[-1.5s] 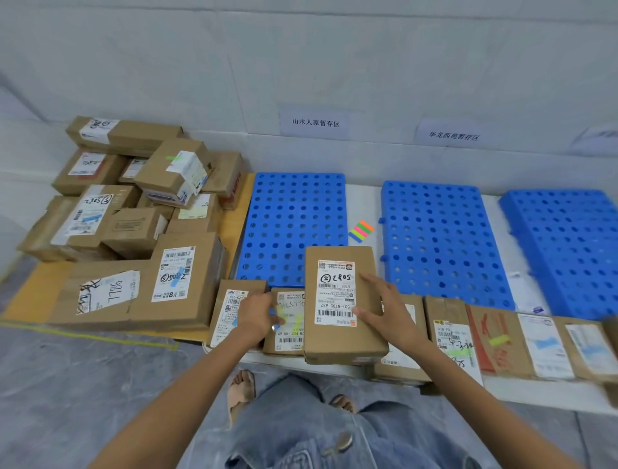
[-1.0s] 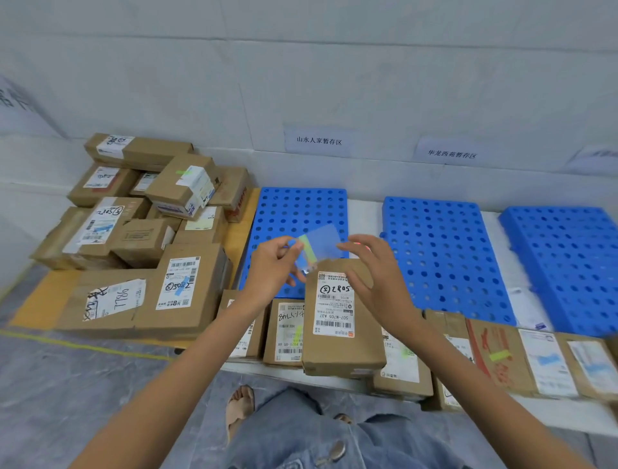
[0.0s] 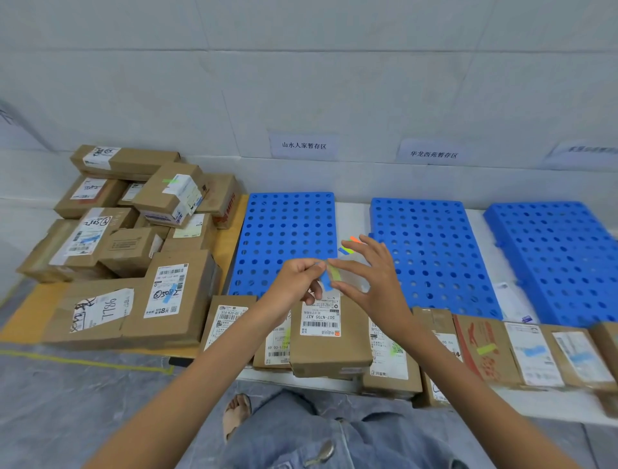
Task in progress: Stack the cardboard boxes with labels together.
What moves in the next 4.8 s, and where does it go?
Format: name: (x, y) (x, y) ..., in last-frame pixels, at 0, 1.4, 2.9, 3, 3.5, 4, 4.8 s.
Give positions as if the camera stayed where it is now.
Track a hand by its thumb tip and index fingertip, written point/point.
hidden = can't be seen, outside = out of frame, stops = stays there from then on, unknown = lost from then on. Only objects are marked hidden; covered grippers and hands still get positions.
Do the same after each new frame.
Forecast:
large cardboard box marked 2805: (330, 329) (327, 316) outside outside (8, 308) (15, 307) (15, 307)
clear plastic sheet with blue tabs: (328, 277) (277, 336) hidden hidden hidden hidden hidden
yellow-green sticky tab: (334, 273) (329, 304) outside outside (12, 300) stops
left hand: (324, 262)/(332, 270) (267, 324)/(260, 319) outside outside outside (26, 239)/(35, 228) (40, 254)/(43, 258)
right hand: (331, 279)/(328, 260) (340, 295)/(344, 286) outside outside outside/(26, 282) (86, 217)/(87, 216) (52, 224)/(39, 221)

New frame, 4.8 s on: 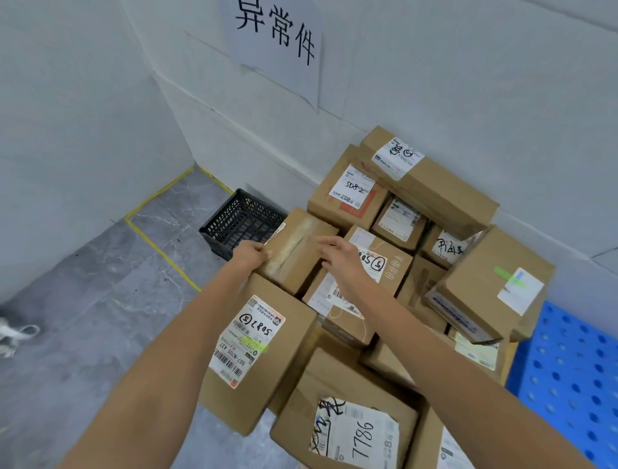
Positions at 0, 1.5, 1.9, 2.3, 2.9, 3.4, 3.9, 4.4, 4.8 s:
cardboard box with clear tape seam: (295, 250) (571, 384) outside outside outside outside outside stops
left hand: (270, 253)/(267, 254) (500, 376)/(431, 306) outside outside outside outside outside outside outside
right hand: (321, 251)/(311, 242) (546, 389)/(559, 337) outside outside outside outside outside outside outside

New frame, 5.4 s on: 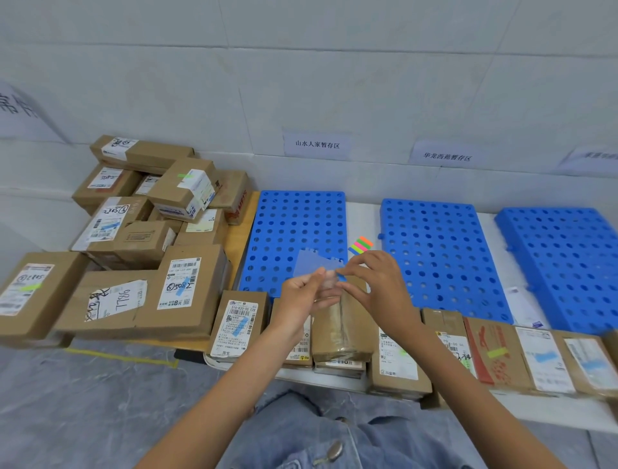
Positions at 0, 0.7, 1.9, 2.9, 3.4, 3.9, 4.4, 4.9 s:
clear plastic sheet with blue tabs: (318, 268) (312, 275) (293, 293) (294, 313) (295, 321) stops
cardboard box with clear tape seam: (343, 326) (343, 326) (343, 326) (342, 312) (311, 255) (55, 174) (34, 210) (83, 236)
blue sticky tab: hidden (335, 283) (342, 270) (350, 304) (318, 250) (75, 170) (51, 206) (93, 236)
left hand: (325, 269)/(337, 274) (325, 282)/(327, 274) (308, 302)/(304, 296) (344, 300)/(318, 290) (297, 249)/(287, 244) (48, 171)/(46, 171) (24, 197)/(28, 200) (69, 229)/(75, 231)
right hand: (339, 280)/(340, 274) (335, 282)/(335, 281) (354, 262)/(350, 266) (358, 302)/(357, 304) (333, 248)/(325, 231) (85, 175)/(71, 161) (92, 193)/(81, 193) (116, 180)/(102, 180)

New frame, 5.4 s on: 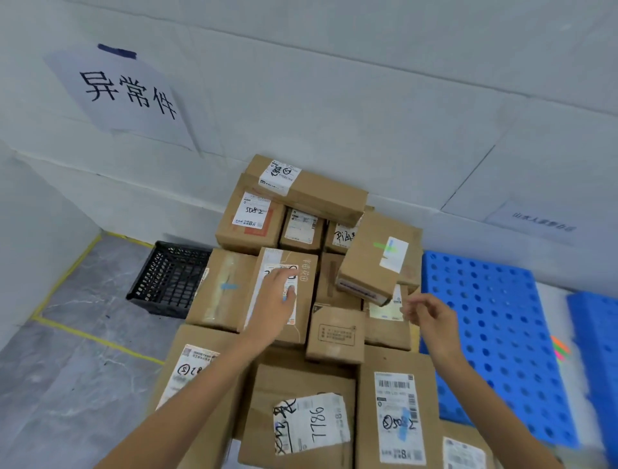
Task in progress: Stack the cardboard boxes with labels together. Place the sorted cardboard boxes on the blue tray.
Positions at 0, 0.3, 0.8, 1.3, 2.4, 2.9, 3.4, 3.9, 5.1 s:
cardboard box with wraparound label and green tab: (378, 256) (376, 257) (355, 251) (348, 253) stops
small cardboard box with pale label: (388, 317) (388, 317) (388, 317) (388, 310) outside outside stops
multicolored sticky tab pad: (559, 348) (559, 348) (559, 348) (559, 348) (559, 348) (559, 348) (554, 351) (557, 362) outside
left hand: (291, 286)/(300, 269) (347, 271)/(339, 246) (334, 259)/(329, 233) (398, 320)/(395, 312) outside outside/(617, 468) (562, 352)/(560, 356) (552, 362)/(554, 365) outside
right hand: (420, 304)/(404, 303) (405, 291)/(401, 275) (399, 287)/(392, 267) (401, 322)/(409, 315) outside outside (558, 357)/(569, 341) (571, 357)/(578, 350) outside

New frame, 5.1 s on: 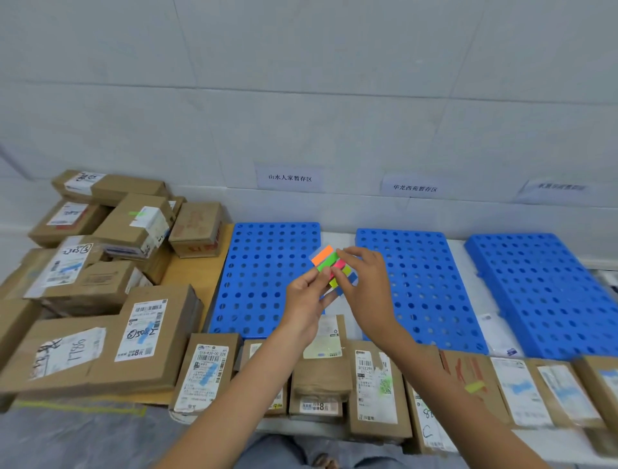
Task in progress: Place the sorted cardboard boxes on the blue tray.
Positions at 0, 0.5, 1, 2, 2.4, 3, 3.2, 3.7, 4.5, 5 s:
multicolored sticky tab pad: (331, 266) (324, 276) (311, 272) (294, 280) (296, 286) (304, 285) (304, 286) (306, 295) (286, 286) (280, 336)
green sticky tab: hidden hidden hidden hidden hidden hidden hidden (321, 293) (310, 293) (320, 347)
left hand: (329, 269)/(337, 264) (306, 258)/(331, 268) (305, 282)/(300, 285) (295, 283)/(272, 275) (300, 289)/(297, 278) (308, 290)/(294, 281) (308, 291)/(294, 283) (315, 299)/(311, 289) (290, 292)/(288, 287) (284, 343)/(281, 334)
right hand: (335, 267)/(337, 251) (315, 280)/(320, 260) (319, 271)/(330, 255) (310, 277)/(310, 261) (305, 273)/(311, 273) (311, 277)/(312, 272) (309, 279)/(312, 279) (315, 279)/(315, 281) (318, 293)/(317, 296) (329, 345)/(324, 343)

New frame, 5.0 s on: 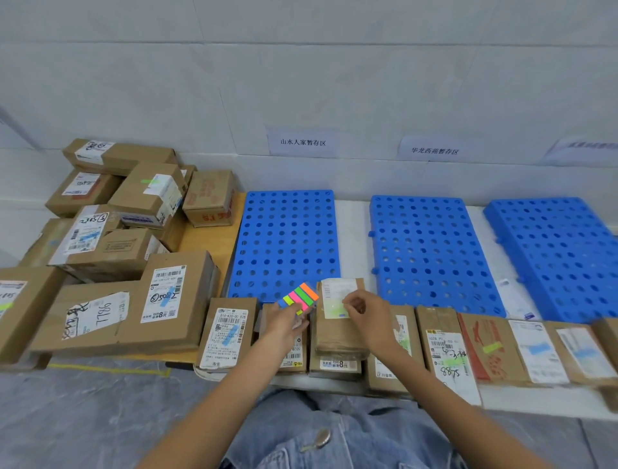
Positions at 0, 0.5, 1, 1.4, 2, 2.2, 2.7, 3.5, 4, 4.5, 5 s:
small cardboard box with pale label: (340, 315) (341, 312) (338, 303) (267, 227) (195, 224) (196, 222) (203, 231) stops
multicolored sticky tab pad: (298, 299) (303, 299) (302, 292) (224, 223) (151, 218) (158, 213) (188, 184) (199, 159) (242, 188) (307, 289) (317, 302)
cardboard box with red print: (210, 197) (210, 197) (210, 197) (210, 197) (210, 197) (210, 197) (214, 183) (220, 175) (282, 189) (343, 288) (347, 318)
green sticky tab: (338, 309) (340, 309) (341, 298) (274, 222) (200, 212) (200, 215) (203, 228) stops
left hand: (303, 305)/(300, 296) (310, 306)/(306, 298) (308, 299)/(304, 293) (230, 230)/(228, 226) (148, 222)/(151, 223) (154, 219)/(157, 215) (180, 187)/(190, 186) (189, 162)/(199, 161) (233, 193)/(240, 194) (295, 288)/(303, 292) (308, 299)/(309, 303)
right hand: (348, 307)/(343, 305) (344, 307)/(347, 302) (355, 296)/(359, 276) (278, 218)/(290, 198) (200, 208)/(208, 218) (208, 212)/(218, 210) (214, 186)/(229, 190) (232, 178)/(238, 179) (299, 193)/(301, 189) (366, 301)/(371, 287) (372, 314)/(377, 286)

